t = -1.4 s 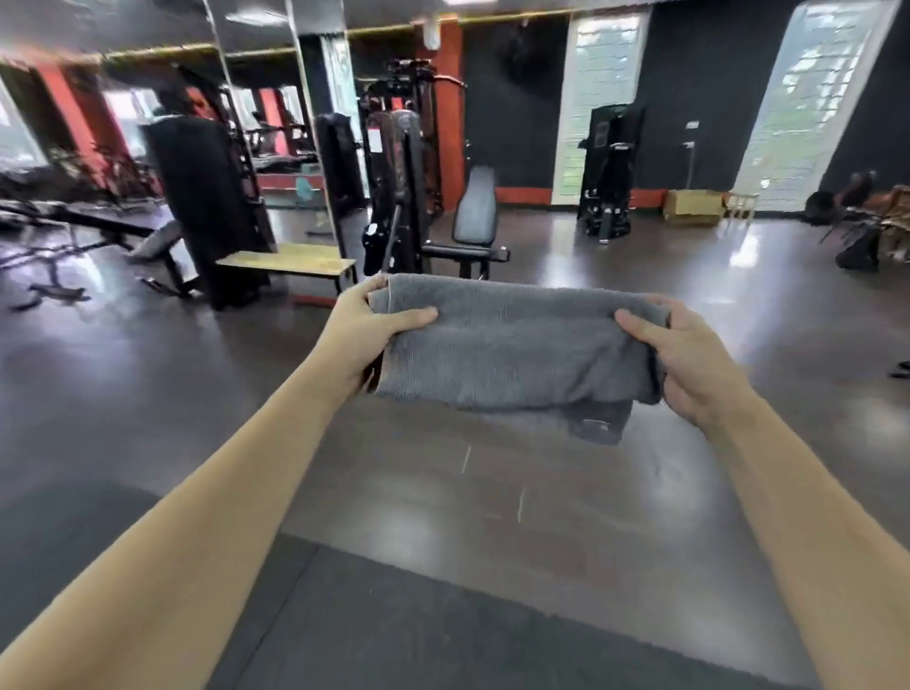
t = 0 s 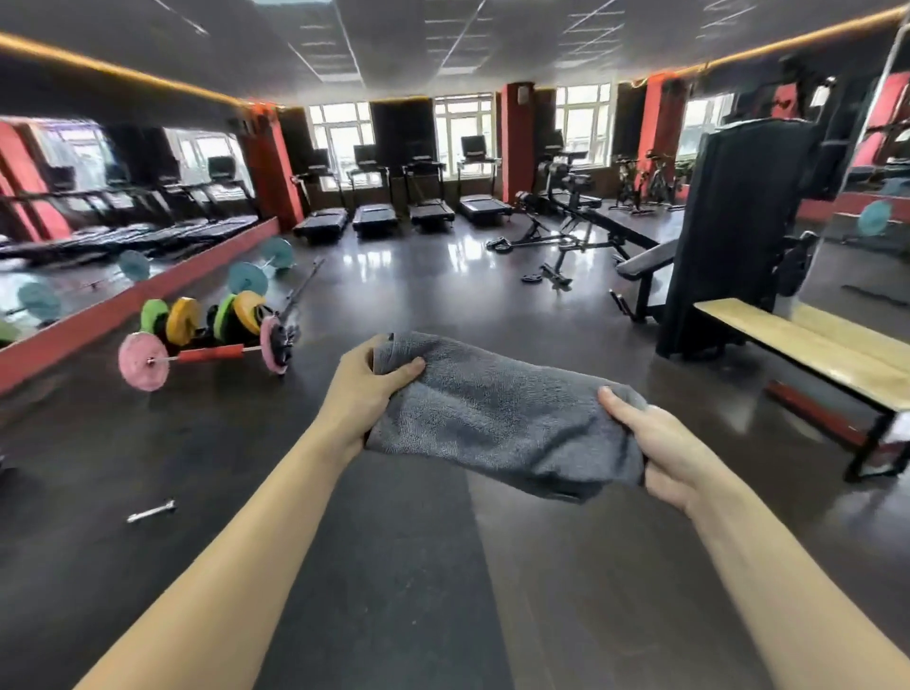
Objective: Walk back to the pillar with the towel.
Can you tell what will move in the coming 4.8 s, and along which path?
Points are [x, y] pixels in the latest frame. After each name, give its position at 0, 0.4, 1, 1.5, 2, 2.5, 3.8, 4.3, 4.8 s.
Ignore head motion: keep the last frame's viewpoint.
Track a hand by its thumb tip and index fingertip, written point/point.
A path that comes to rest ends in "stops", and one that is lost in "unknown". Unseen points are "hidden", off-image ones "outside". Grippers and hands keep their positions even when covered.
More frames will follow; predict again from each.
folded gray towel: [505, 415] [433, 336] [371, 278] [319, 258] [232, 256] [181, 256] outside outside outside
left hand: [422, 366]/[420, 353] [369, 320]/[365, 318] [326, 272]/[323, 274] [283, 250]/[282, 251] [195, 251]/[195, 253] [146, 251]/[144, 255] outside outside outside
right hand: [595, 395]/[580, 403] [479, 307]/[478, 306] [404, 256]/[400, 255] [343, 239]/[343, 237] [258, 242]/[256, 247] [202, 244]/[200, 243] outside outside outside

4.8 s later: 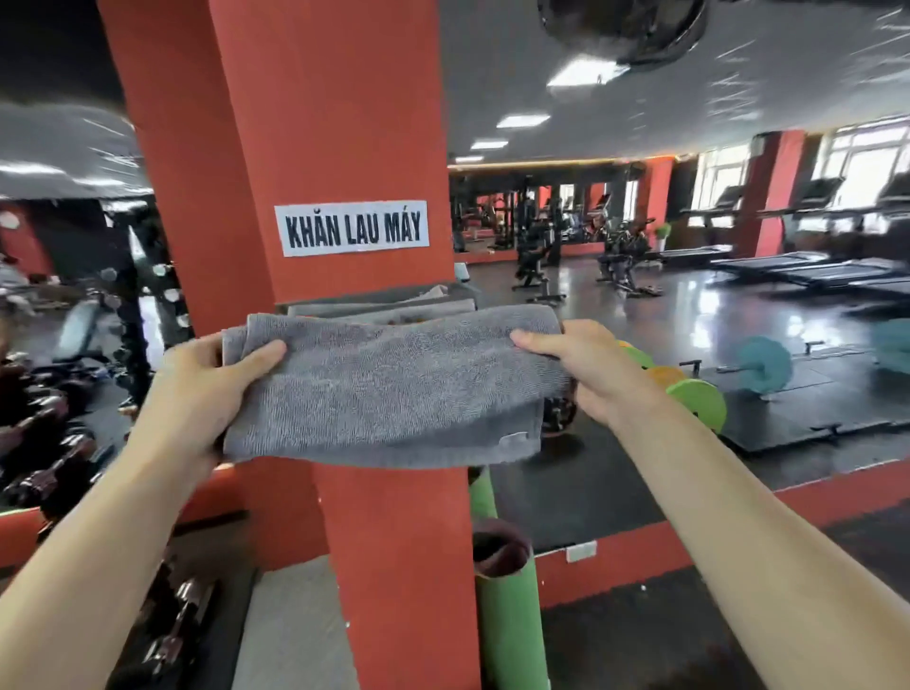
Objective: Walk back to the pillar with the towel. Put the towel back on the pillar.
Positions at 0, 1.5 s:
folded gray towel: [398, 387] [382, 306]
left hand: [283, 347]/[287, 348] [368, 283]/[365, 302]
right hand: [509, 344]/[507, 342] [403, 276]/[404, 290]

